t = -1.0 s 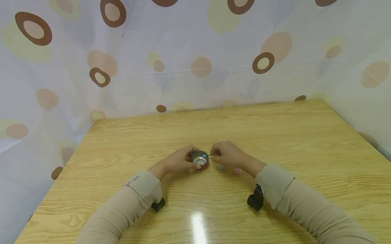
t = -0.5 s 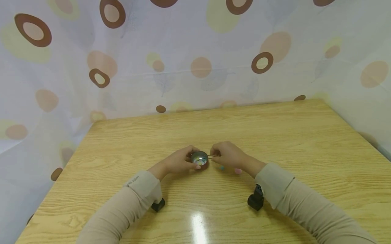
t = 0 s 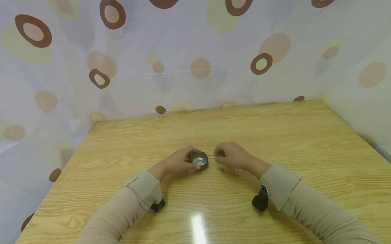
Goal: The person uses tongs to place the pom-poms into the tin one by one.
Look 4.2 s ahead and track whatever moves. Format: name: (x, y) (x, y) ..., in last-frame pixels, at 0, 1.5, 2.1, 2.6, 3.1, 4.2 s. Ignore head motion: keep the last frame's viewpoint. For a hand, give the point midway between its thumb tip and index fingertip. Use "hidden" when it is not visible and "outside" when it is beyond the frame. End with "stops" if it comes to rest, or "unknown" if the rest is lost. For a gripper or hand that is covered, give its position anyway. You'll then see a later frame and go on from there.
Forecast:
small metal tongs: (214, 157) (234, 161) (241, 163) (244, 166) stops
right hand: (219, 157) (239, 162) (246, 163) (248, 166) stops

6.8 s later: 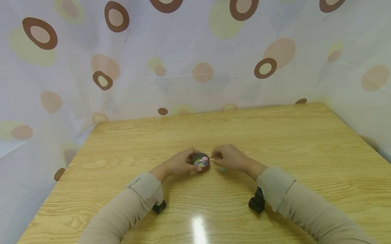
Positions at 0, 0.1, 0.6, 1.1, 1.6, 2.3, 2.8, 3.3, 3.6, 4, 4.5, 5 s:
small metal tongs: (211, 159) (211, 159) (210, 159) (211, 159) (215, 160) (229, 156) (234, 156) (236, 153) stops
right hand: (216, 159) (216, 159) (215, 159) (215, 160) (220, 160) (233, 157) (238, 156) (240, 154) stops

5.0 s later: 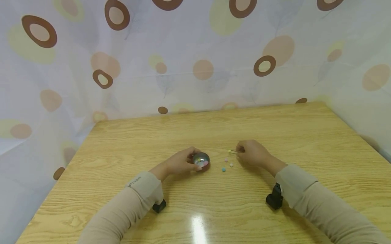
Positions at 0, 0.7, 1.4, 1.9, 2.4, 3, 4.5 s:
small metal tongs: (236, 152) (223, 153) (212, 157) (211, 159) (216, 157) (227, 158) (238, 165)
small yellow pom-pom: (230, 151) (217, 153) (206, 156) hidden hidden hidden hidden
right hand: (240, 152) (228, 154) (217, 157) (216, 159) (221, 158) (232, 159) (242, 164)

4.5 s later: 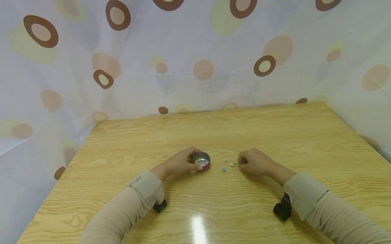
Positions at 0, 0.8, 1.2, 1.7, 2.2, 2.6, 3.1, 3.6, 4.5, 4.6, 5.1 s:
small metal tongs: (238, 165) (233, 162) (226, 160) (217, 158) (211, 159) (211, 158) (211, 157) (220, 155) (232, 157) stops
small white pom-pom: (232, 165) (227, 161) (221, 159) (211, 157) (205, 158) hidden hidden hidden hidden hidden hidden
right hand: (242, 165) (239, 162) (232, 160) (222, 159) (217, 158) (216, 158) (216, 158) (225, 154) (237, 157) stops

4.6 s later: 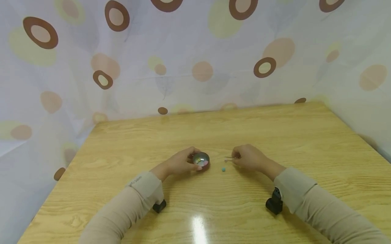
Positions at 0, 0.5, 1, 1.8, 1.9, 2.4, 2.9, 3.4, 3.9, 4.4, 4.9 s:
small metal tongs: (232, 159) (232, 159) (232, 159) (232, 160) (233, 160) (230, 159) (222, 155) (213, 156) (209, 158) (211, 158) (216, 159)
small pink pom-pom: (226, 161) (226, 161) (227, 160) (227, 161) (227, 161) (224, 159) (216, 154) (207, 156) (204, 158) hidden hidden
right hand: (236, 159) (237, 159) (237, 159) (237, 160) (238, 160) (235, 159) (227, 155) (218, 156) (215, 157) (215, 158) (223, 159)

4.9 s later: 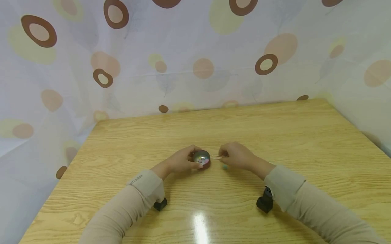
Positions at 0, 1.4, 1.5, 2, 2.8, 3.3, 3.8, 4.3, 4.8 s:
small metal tongs: (217, 157) (230, 166) (230, 166) (228, 165) (219, 156) (211, 155) (210, 155) (210, 155) (214, 154)
small light blue pom-pom: (225, 167) (224, 167) (224, 167) (224, 166) (214, 155) (206, 155) (205, 156) (203, 160) (203, 160)
right hand: (223, 158) (236, 167) (236, 167) (234, 165) (224, 155) (217, 154) (215, 155) (215, 156) (220, 154)

